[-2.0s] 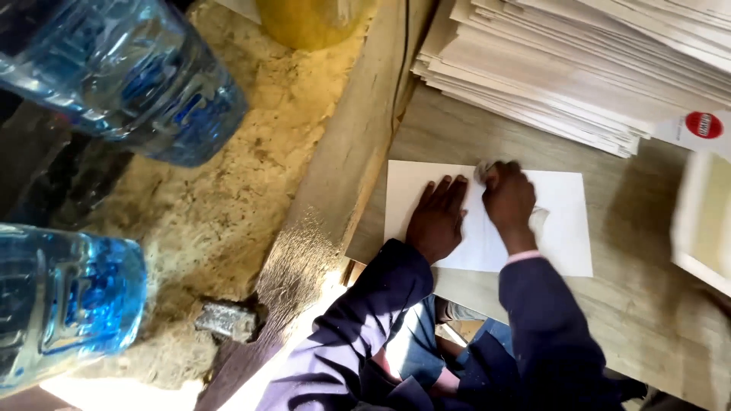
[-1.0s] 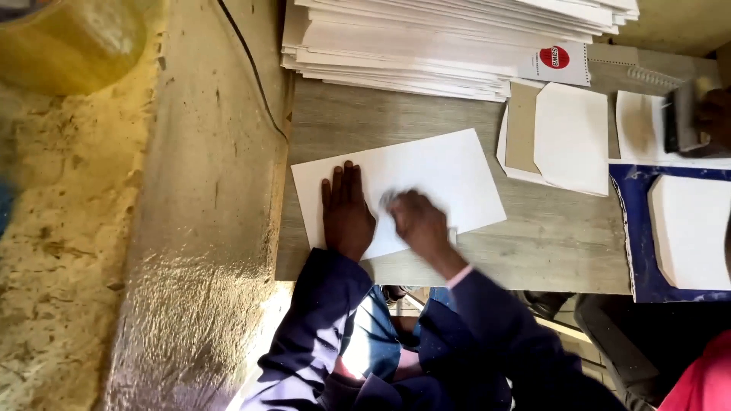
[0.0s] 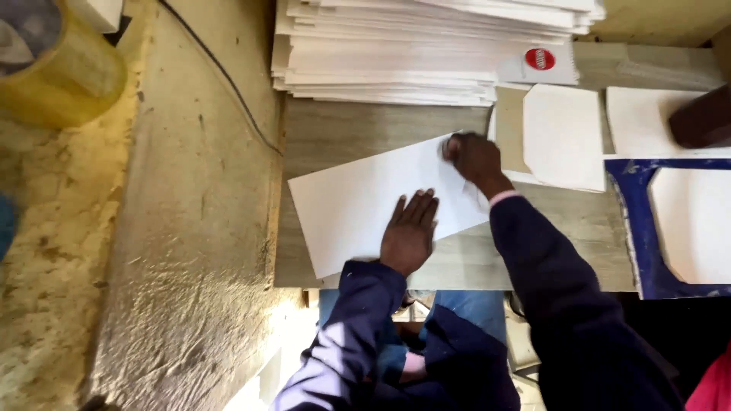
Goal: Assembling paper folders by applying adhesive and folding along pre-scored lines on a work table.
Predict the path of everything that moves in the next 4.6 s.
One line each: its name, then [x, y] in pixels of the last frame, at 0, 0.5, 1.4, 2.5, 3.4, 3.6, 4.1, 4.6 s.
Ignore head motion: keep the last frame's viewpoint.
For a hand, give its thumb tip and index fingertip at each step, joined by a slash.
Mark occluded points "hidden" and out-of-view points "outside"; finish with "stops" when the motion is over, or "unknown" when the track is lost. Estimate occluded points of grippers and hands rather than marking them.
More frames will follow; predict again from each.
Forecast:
white wiping cloth: [450, 148] [377, 158] [400, 230] [348, 223] [310, 249] [309, 227] [309, 203] [325, 186]
white paper folder with cardboard panels: [388, 205] [407, 198] [395, 203] [392, 207] [435, 254] [480, 222] outside outside
left hand: [436, 222]/[439, 200] [442, 223]/[446, 199] [341, 207]/[329, 182] [341, 246]/[341, 222] [290, 303]/[309, 281] [336, 227]/[332, 202] [359, 236]/[344, 209] [371, 221]/[361, 191]
right hand: [443, 158]/[444, 152] [323, 173]/[328, 177] [373, 247]/[372, 247] [370, 219]/[355, 220] [412, 319]/[402, 287] [516, 268]/[514, 274] outside [580, 122]/[587, 123]

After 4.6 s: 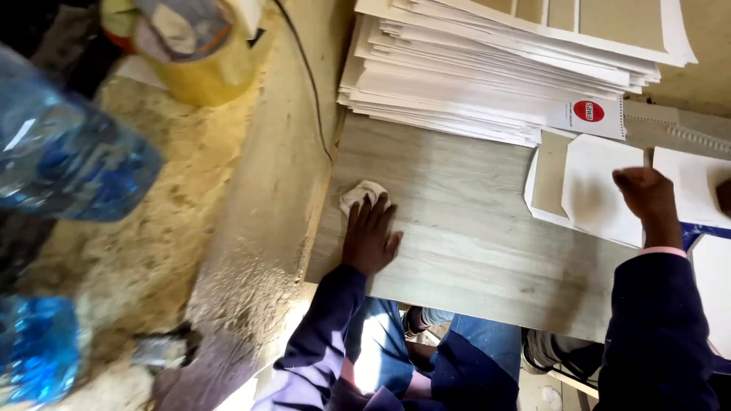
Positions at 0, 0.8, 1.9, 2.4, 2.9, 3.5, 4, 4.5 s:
white wiping cloth: [361, 195] [406, 182] [406, 182] [406, 182] [406, 182] [406, 182] [412, 196] [465, 152]
white paper folder with cardboard panels: [588, 187] [570, 219] [438, 303] [419, 300] [440, 304] [433, 299] stops
left hand: [399, 233]/[394, 204] [458, 306]/[457, 307] [379, 335]/[373, 303] [335, 315]/[325, 268] [361, 257]/[358, 234] [365, 234]/[358, 221] [367, 240]/[365, 225] [367, 240]/[365, 226]
right hand: [612, 171]/[619, 173] [566, 253]/[617, 235] [526, 285]/[487, 271] [509, 279]/[503, 258] [546, 274]/[535, 263] [451, 211]/[436, 198] [428, 229]/[424, 197] [446, 215]/[439, 201]

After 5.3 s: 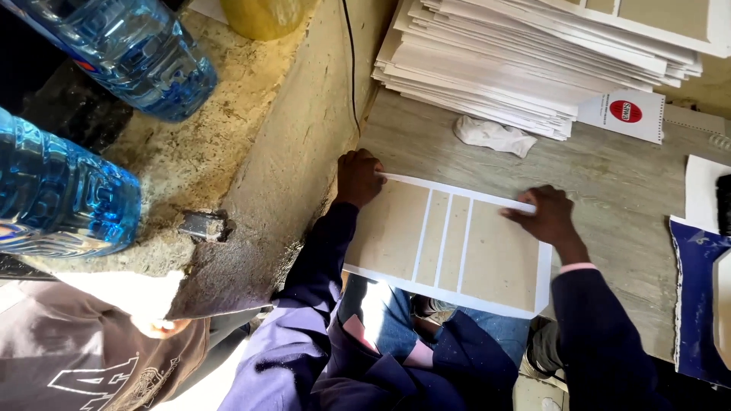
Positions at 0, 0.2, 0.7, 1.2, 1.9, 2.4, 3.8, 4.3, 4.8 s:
white wiping cloth: [493, 135] [493, 135] [493, 135] [493, 135] [493, 135] [493, 135] [485, 185] [465, 176] [429, 119]
left hand: [383, 179]/[381, 174] [383, 181]/[382, 173] [414, 232]/[412, 204] [447, 208]/[445, 198] [444, 211]/[451, 197] [424, 200]/[418, 181] [401, 197]/[402, 184] [403, 198]/[403, 190] [428, 289]/[410, 303]
right hand: [501, 213]/[517, 204] [447, 212]/[466, 191] [438, 209]/[459, 189] [446, 210]/[459, 195] [451, 213]/[469, 192] [451, 214]/[472, 207] [462, 204]/[468, 200] [437, 195]/[444, 189] [424, 172]/[419, 147]

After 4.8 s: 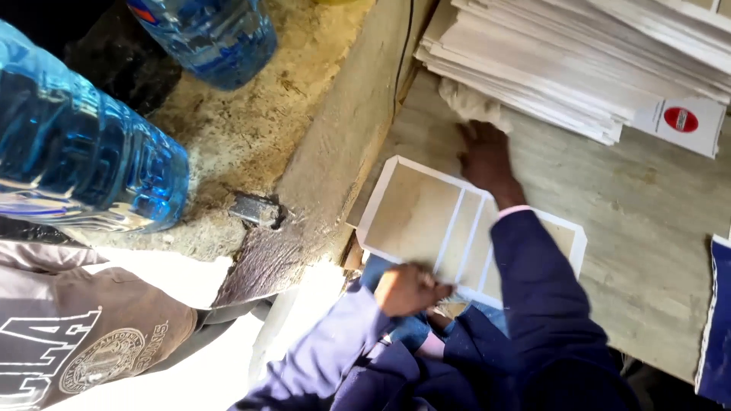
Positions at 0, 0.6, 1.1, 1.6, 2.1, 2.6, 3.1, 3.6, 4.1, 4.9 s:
white paper folder with cardboard panels: [468, 237] [457, 260] [488, 263] [605, 236] [480, 218] [480, 226] [478, 230] [482, 230] stops
left hand: [455, 286]/[434, 296] [406, 248]/[388, 238] [441, 283]/[427, 234] [469, 227]/[461, 222] [426, 158]/[426, 142] [479, 181]/[481, 166] [487, 197]/[489, 184] [485, 197]/[488, 195] [484, 198]/[487, 197] [446, 183]/[445, 173]
right hand: [458, 161]/[456, 135] [428, 221]/[420, 180] [449, 213]/[449, 195] outside [532, 204]/[553, 190] [484, 193]/[500, 176] [487, 199]/[495, 195] [498, 203]/[512, 200] [522, 210]/[553, 200] [480, 136]/[477, 119]

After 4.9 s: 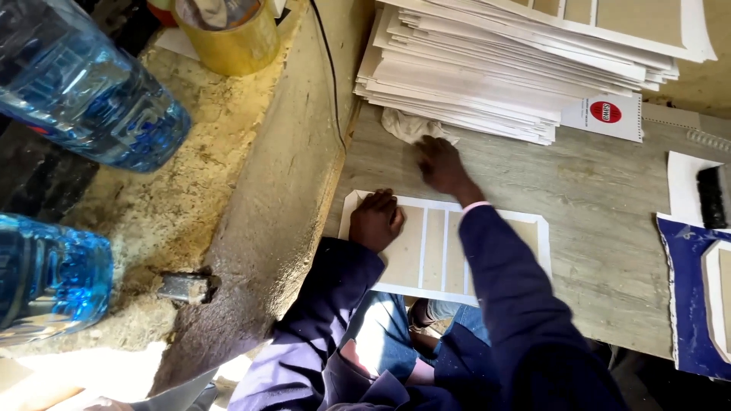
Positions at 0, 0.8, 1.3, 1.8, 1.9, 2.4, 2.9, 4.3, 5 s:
white wiping cloth: [413, 127] [407, 183] [435, 183] [430, 185] [442, 181] [365, 135] stops
white paper folder with cardboard panels: [443, 248] [442, 253] [442, 252] [442, 251] [442, 253] [434, 256] [442, 291] stops
left hand: [399, 210]/[397, 200] [396, 208]/[396, 200] [395, 209]/[396, 201] [399, 215]/[395, 212] [402, 217]/[395, 217] [410, 269]/[400, 292] [340, 268]/[331, 255] [399, 189]/[398, 189] [398, 199]/[398, 191]
right hand: [423, 160]/[418, 145] [426, 207]/[429, 203] [451, 208]/[451, 207] [439, 206]/[445, 202] [449, 204]/[454, 201] [374, 178]/[375, 154] [479, 259]/[491, 264] [509, 199]/[505, 200] [504, 197]/[505, 201]

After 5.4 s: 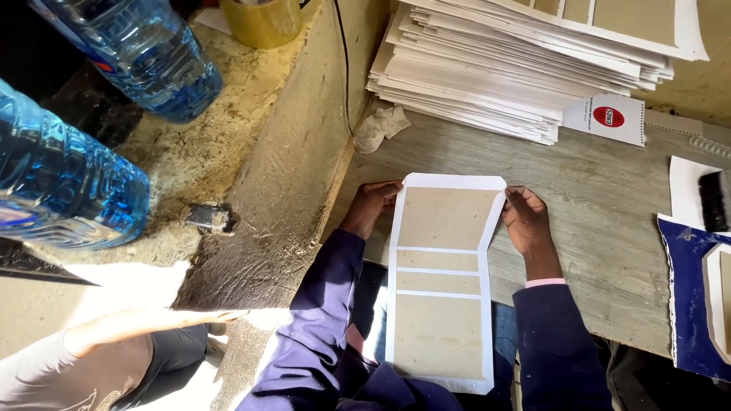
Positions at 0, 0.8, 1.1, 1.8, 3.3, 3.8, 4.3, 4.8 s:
left hand: [402, 184]/[405, 180] [413, 200]/[414, 191] [422, 195]/[422, 180] [419, 199]/[422, 184] [391, 209]/[390, 202] [373, 165]/[396, 164] [397, 180]/[399, 177] [406, 178]/[405, 173]
right hand: [507, 188]/[508, 193] [422, 195]/[432, 176] [427, 198]/[432, 192] [422, 174]/[424, 172] [425, 317]/[436, 315] [501, 205]/[502, 202] [499, 189]/[500, 183] [510, 194]/[507, 196]

